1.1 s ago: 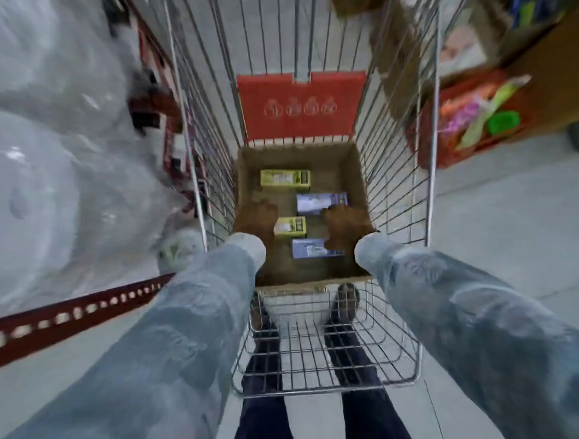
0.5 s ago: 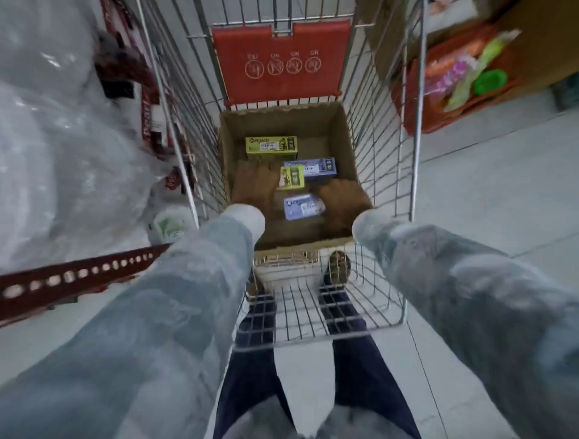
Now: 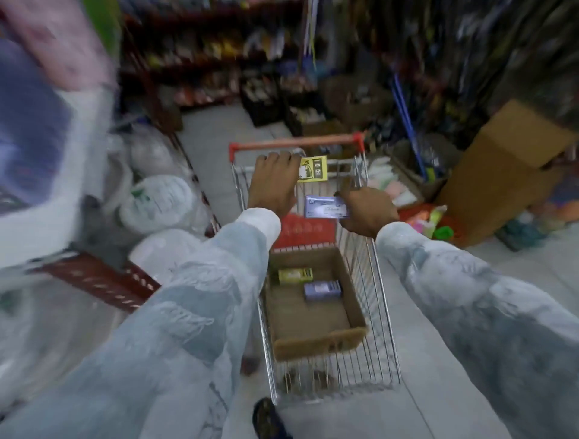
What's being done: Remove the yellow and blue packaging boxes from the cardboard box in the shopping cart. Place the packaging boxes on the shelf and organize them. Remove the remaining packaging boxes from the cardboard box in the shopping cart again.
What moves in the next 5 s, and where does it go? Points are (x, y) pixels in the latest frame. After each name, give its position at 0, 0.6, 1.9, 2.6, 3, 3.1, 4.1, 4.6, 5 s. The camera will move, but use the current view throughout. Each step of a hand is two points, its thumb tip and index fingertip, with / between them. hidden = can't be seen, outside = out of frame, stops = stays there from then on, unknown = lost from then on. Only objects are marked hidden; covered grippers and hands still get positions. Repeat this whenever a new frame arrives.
yellow packaging box: (304, 169) outside outside outside outside stops
blue packaging box: (326, 207) (140, 35) outside outside outside stops
yellow packaging box: (295, 275) (295, 275) (295, 275) (295, 275) (295, 275) (295, 275) (300, 274) (298, 238) (245, 96)
blue packaging box: (322, 290) (322, 290) (322, 290) (322, 290) (322, 290) (322, 290) (315, 290) (314, 260) (287, 145)
left hand: (281, 188)/(288, 157) outside outside outside (67, 119)/(55, 45) (182, 122)/(174, 66) (295, 279)/(295, 266) (286, 248)/(287, 227) (207, 129)/(212, 64)
right hand: (342, 214)/(338, 197) (113, 80)/outside outside outside (145, 144)/(173, 89) (236, 150)/(255, 107) (318, 289)/(317, 284) (329, 259)/(319, 249) (303, 161)/(302, 133)

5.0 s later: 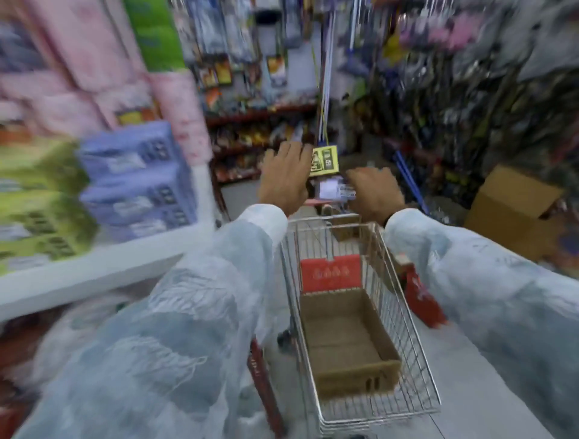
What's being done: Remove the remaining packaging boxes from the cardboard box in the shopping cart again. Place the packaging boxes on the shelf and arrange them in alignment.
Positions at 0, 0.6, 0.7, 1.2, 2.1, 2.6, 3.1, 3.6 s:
yellow packaging box: (317, 161) outside outside outside outside outside stops
blue packaging box: (336, 189) (109, 139) (94, 161) (91, 172) (104, 173) (112, 170) stops
left hand: (294, 179)/(299, 147) outside outside outside outside (121, 227)/(104, 179) (107, 232)/(87, 182) outside
right hand: (347, 197)/(345, 181) (132, 161)/(116, 118) (122, 178)/(103, 137) (102, 199)/(95, 152) (104, 187)/(103, 143) (134, 238)/(127, 175) (107, 245)/(99, 181) (25, 244)/outside

